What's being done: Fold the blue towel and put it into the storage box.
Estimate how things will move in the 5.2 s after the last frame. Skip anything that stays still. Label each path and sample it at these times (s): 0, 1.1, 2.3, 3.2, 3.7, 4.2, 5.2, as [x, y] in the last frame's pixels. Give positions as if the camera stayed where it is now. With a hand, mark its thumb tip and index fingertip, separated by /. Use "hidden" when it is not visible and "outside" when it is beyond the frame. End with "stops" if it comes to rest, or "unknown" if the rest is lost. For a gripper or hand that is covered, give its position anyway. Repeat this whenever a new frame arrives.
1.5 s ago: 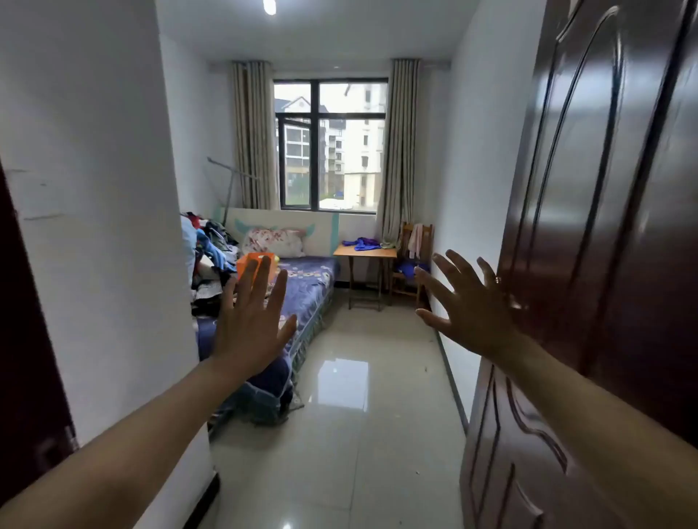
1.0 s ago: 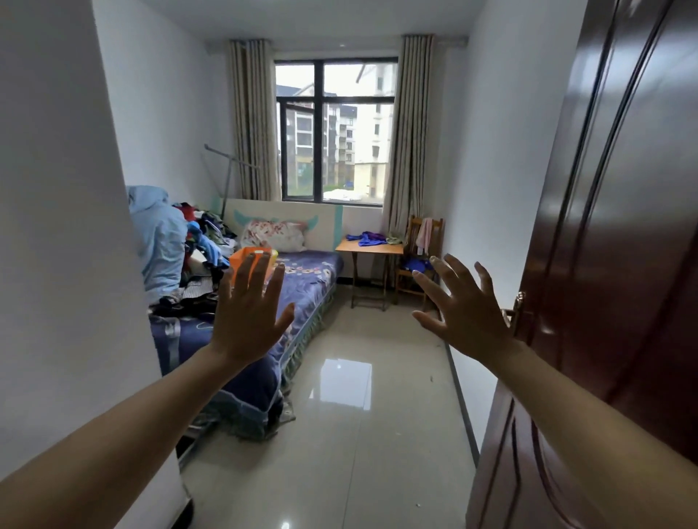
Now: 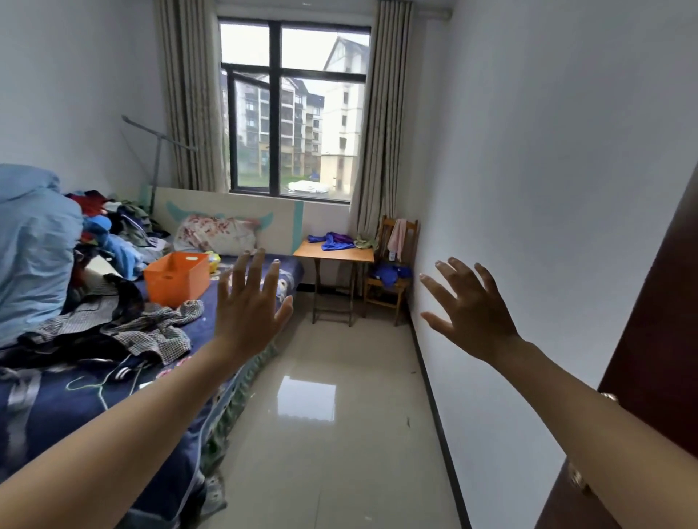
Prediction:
left hand: [287, 297]/[272, 268] [326, 233]/[320, 225] [327, 212]/[323, 208] [328, 220]/[324, 221] [325, 230]/[322, 230] [326, 243]/[322, 244] [328, 252]/[328, 251]
right hand: [423, 308]/[428, 282] [378, 229]/[382, 224] [361, 212]/[363, 208] [359, 227]/[357, 219] [351, 230]/[350, 226] [350, 241]/[349, 239] [353, 252]/[351, 250]

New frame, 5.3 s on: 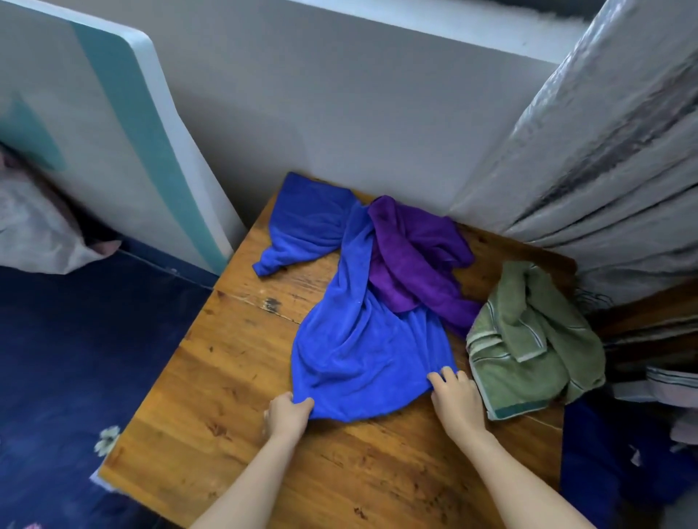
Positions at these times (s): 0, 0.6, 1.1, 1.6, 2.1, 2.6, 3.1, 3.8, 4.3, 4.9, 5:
blue towel: [349, 323] [299, 349] [80, 444] [53, 515] outside hidden hidden [250, 415] [291, 372] [296, 404] [296, 404]
left hand: [311, 399]/[305, 411] [183, 421]/[178, 430] outside outside unknown
right hand: [443, 430]/[438, 405] [421, 433]/[406, 412] [329, 435]/[327, 413] outside outside unknown

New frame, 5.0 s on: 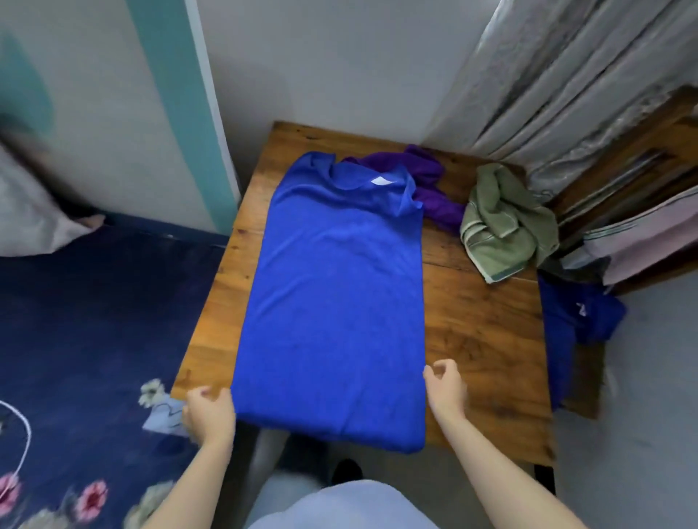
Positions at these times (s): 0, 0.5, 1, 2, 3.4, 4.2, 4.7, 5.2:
blue towel: [336, 305] [337, 314] [335, 350] outside [325, 368] [324, 352] [327, 368] [326, 350]
left hand: [226, 395]/[218, 397] [249, 437]/[252, 438] [220, 469]/[212, 472] outside [226, 296]/[234, 296] [252, 313]/[251, 312] [268, 280]/[261, 260] [250, 260]/[237, 250]
right hand: [427, 368]/[431, 369] [416, 444]/[431, 444] [457, 473]/[456, 482] outside [409, 314]/[406, 307] [403, 303]/[403, 303] [369, 274]/[372, 270] [407, 260]/[410, 253]

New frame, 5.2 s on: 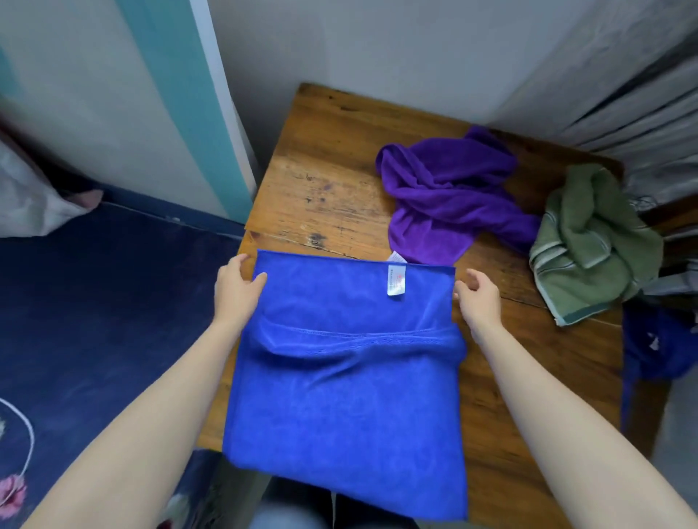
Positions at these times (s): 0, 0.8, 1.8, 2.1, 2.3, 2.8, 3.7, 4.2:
blue towel: [349, 382] [348, 369] [349, 358] [347, 362] [347, 363] [345, 367] [345, 373] [343, 393]
left hand: [264, 274]/[249, 257] [243, 265]/[239, 253] [272, 397]/[259, 388] [243, 418]/[232, 391] [239, 424]/[224, 398] [245, 454]/[244, 435] [240, 454]/[239, 401] [217, 468]/[214, 428]
right hand: [457, 285]/[461, 272] [464, 288]/[468, 281] [414, 415]/[420, 377] [425, 488]/[427, 443] [438, 456]/[452, 425] [446, 464]/[446, 452] [445, 463]/[455, 443] [474, 498]/[474, 485]

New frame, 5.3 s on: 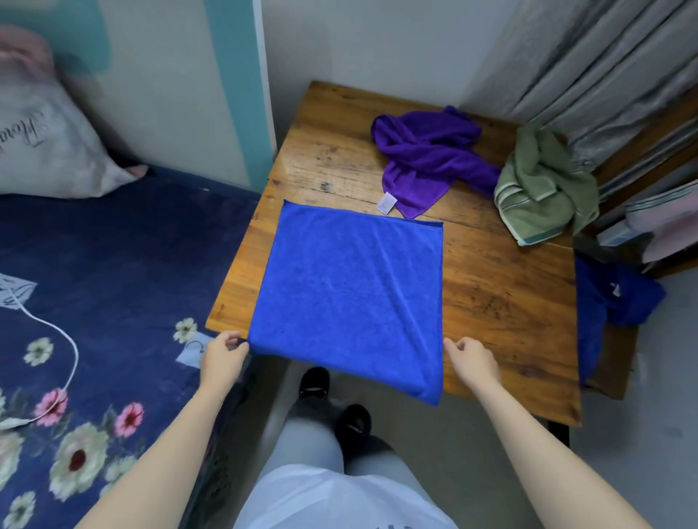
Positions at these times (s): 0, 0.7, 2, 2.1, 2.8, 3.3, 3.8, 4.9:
blue towel: [354, 294] [354, 294] [347, 295] [348, 298] [350, 306] [339, 298] [307, 286] [305, 292]
left hand: [245, 343]/[242, 336] [293, 213]/[292, 201] [234, 311]/[248, 300] [234, 319]/[246, 309] [267, 362]/[261, 324] [253, 387]/[254, 345] [250, 388]/[257, 344] [264, 353]/[274, 325]
right hand: [446, 339]/[451, 359] [431, 237]/[435, 218] [448, 350]/[436, 338] [446, 356]/[435, 344] [427, 357]/[444, 350] [402, 317]/[408, 318] [269, 295]/[277, 293] [330, 375]/[316, 347]

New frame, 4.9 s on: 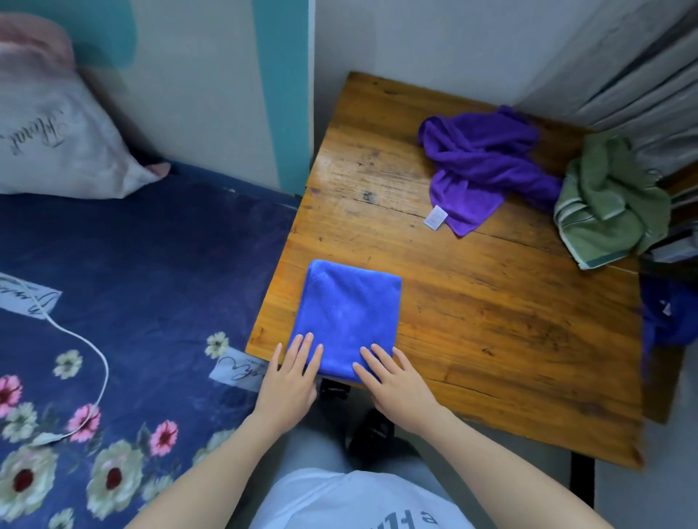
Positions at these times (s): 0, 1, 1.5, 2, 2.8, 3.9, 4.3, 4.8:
blue towel: [349, 316] [362, 305] [251, 428] outside outside outside outside outside
left hand: [308, 384]/[316, 352] [326, 320]/[338, 315] [193, 483]/[214, 445] outside unknown
right hand: [377, 408]/[361, 376] [389, 327]/[374, 325] [304, 423]/[274, 427] outside outside outside outside outside

